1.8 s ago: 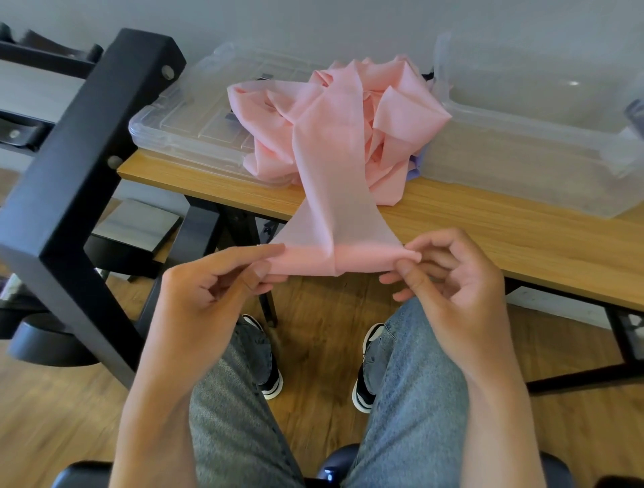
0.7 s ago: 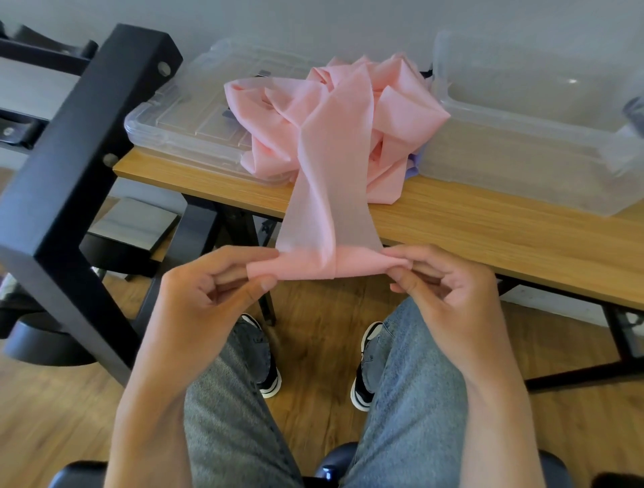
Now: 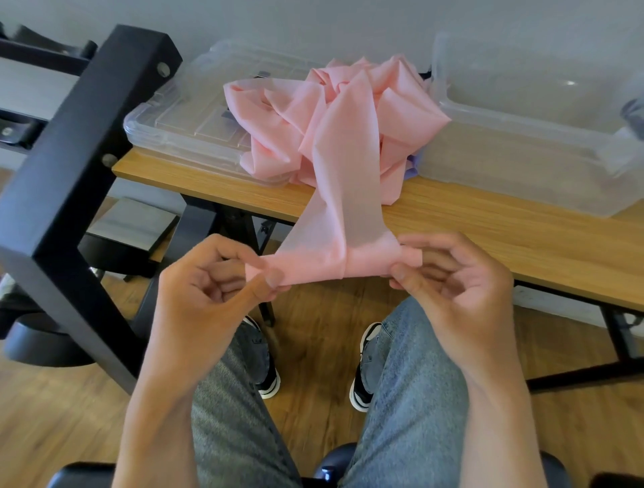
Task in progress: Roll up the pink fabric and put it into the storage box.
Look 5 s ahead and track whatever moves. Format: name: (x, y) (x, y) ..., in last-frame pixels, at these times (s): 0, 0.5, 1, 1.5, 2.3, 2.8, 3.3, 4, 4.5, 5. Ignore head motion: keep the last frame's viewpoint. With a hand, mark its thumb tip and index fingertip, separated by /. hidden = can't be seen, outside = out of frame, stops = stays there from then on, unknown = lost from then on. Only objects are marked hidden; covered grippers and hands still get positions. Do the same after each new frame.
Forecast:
pink fabric strip: (340, 237) (339, 239) (351, 242) (350, 242) (364, 244) (391, 239) (378, 231) (365, 233) (370, 243) (398, 188)
left hand: (273, 272)/(263, 257) (269, 282)/(272, 258) (284, 277)/(268, 232) (281, 280)/(280, 252) (295, 274)/(295, 257) (339, 255)/(341, 241) (284, 235)/(291, 229) (311, 258)/(281, 214) (313, 283)/(305, 241) (332, 213)/(334, 171)
right hand: (394, 270)/(401, 238) (388, 277)/(383, 264) (392, 273)/(406, 229) (393, 273)/(398, 254) (403, 270)/(406, 255) (433, 268)/(436, 254) (445, 270)/(447, 259) (433, 276)/(432, 230) (422, 288)/(422, 246) (463, 208)/(458, 186)

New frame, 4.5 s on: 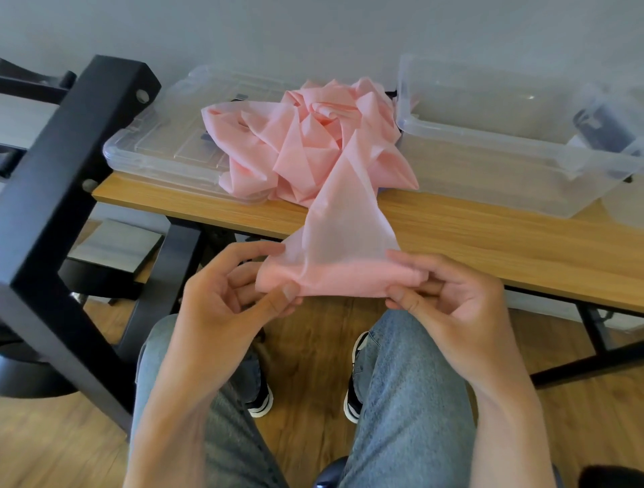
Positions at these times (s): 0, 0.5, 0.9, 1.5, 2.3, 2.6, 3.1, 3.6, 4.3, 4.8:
pink fabric strip: (341, 254) (358, 203) outside outside (358, 14) (345, 39) (338, 52) (339, 51) (326, 41) (337, 33)
left hand: (288, 295)/(281, 255) (296, 229)/(297, 190) outside unknown
right hand: (392, 294)/(388, 254) (419, 218)/(413, 198) outside unknown

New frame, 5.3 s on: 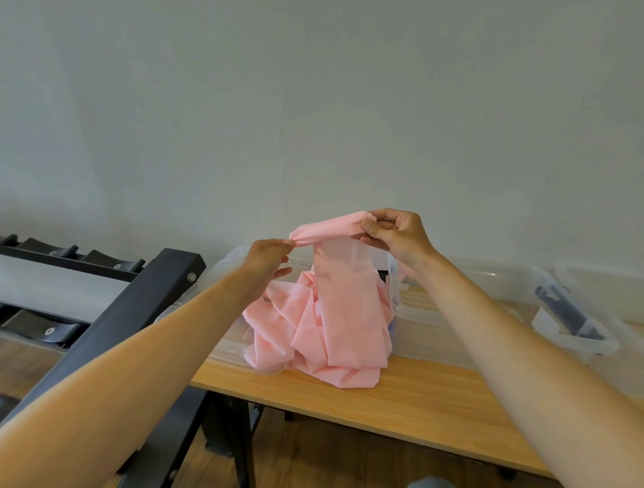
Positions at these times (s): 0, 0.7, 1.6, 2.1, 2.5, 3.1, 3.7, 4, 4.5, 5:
pink fabric strip: (340, 257) (341, 257) (348, 232) (346, 231) (348, 230) (339, 242) (338, 244) (340, 238) (360, 159) (367, 61)
left hand: (292, 245)/(293, 247) (296, 229)/(300, 237) (331, 218)/(315, 206) (297, 208)/(307, 203) (287, 187)/(306, 203) (306, 212)/(305, 211) (308, 216)/(306, 203) (307, 207)/(305, 208) (322, 130)/(317, 107) outside
right hand: (363, 223)/(362, 219) (372, 224)/(370, 226) (384, 192)/(378, 192) (392, 190)/(388, 187) (388, 191)/(385, 185) (382, 211)/(385, 213) (379, 223)/(376, 212) (385, 211)/(381, 211) (404, 130)/(407, 120) outside

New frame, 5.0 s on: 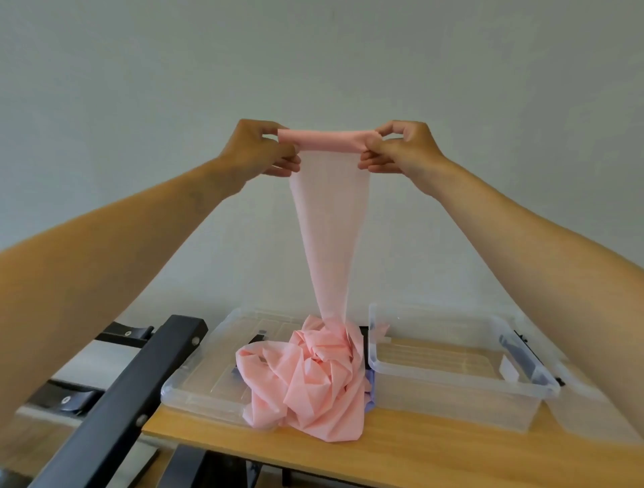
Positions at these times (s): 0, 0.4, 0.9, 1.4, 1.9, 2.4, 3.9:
pink fabric strip: (330, 186) (326, 217) (326, 250) (324, 262) (318, 260) (320, 266) (322, 259)
left hand: (295, 150)/(296, 144) (300, 179)/(297, 175) (299, 225)/(298, 226) (296, 245)/(294, 232) (292, 241)/(294, 232) (295, 248)/(292, 242) (294, 247)/(292, 236)
right hand: (367, 141)/(371, 143) (361, 173)/(363, 174) (357, 212)/(359, 211) (356, 233)/(356, 225) (351, 240)/(353, 237) (355, 243)/(355, 242) (354, 236)/(354, 230)

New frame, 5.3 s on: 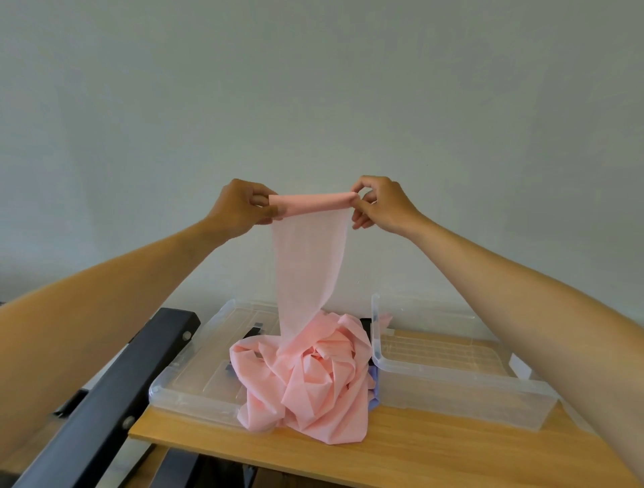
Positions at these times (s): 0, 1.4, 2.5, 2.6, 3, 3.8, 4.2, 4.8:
pink fabric strip: (311, 233) (309, 244) (306, 252) (306, 251) (303, 252) (301, 248) (298, 254) (304, 362)
left hand: (281, 212)/(277, 205) (284, 202)/(279, 211) (279, 215)/(275, 224) (281, 223)/(275, 217) (280, 223)/(279, 226) (277, 241)/(278, 220) (272, 237)/(275, 224) (280, 352)/(278, 334)
right hand: (352, 198)/(355, 201) (354, 212)/(345, 212) (344, 225)/(346, 221) (347, 229)/(348, 215) (350, 233)/(347, 231) (347, 240)/(343, 234) (345, 247)/(348, 237) (364, 348)/(363, 334)

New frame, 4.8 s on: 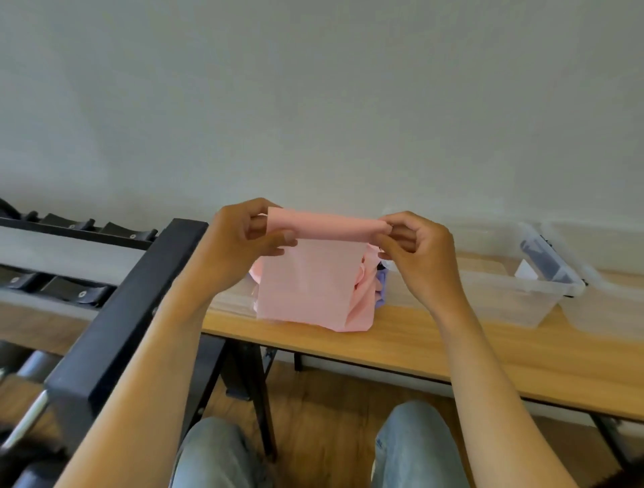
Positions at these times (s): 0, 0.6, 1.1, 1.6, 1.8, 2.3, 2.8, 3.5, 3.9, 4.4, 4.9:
pink fabric strip: (316, 247) (320, 316) (320, 379) (321, 375) (324, 382) (329, 375) (331, 383) (335, 382) (334, 377) (336, 390) (357, 341)
left hand: (292, 234)/(290, 219) (289, 308)/(286, 285) (285, 378)/(288, 366) (290, 386)/(283, 358) (294, 390)/(291, 374) (297, 378)/(297, 359) (295, 394)/(293, 377) (303, 405)/(300, 372) (302, 394)/(300, 367) (301, 411)/(300, 380) (319, 345)/(314, 330)
right hand: (376, 237)/(376, 223) (368, 315)/(372, 305) (363, 385)/(361, 377) (363, 389)/(368, 357) (367, 392)/(364, 374) (372, 379)/(371, 370) (372, 388)/(370, 382) (378, 392)/(373, 363) (373, 397)/(372, 370) (377, 400)/(371, 378) (398, 348)/(397, 335)

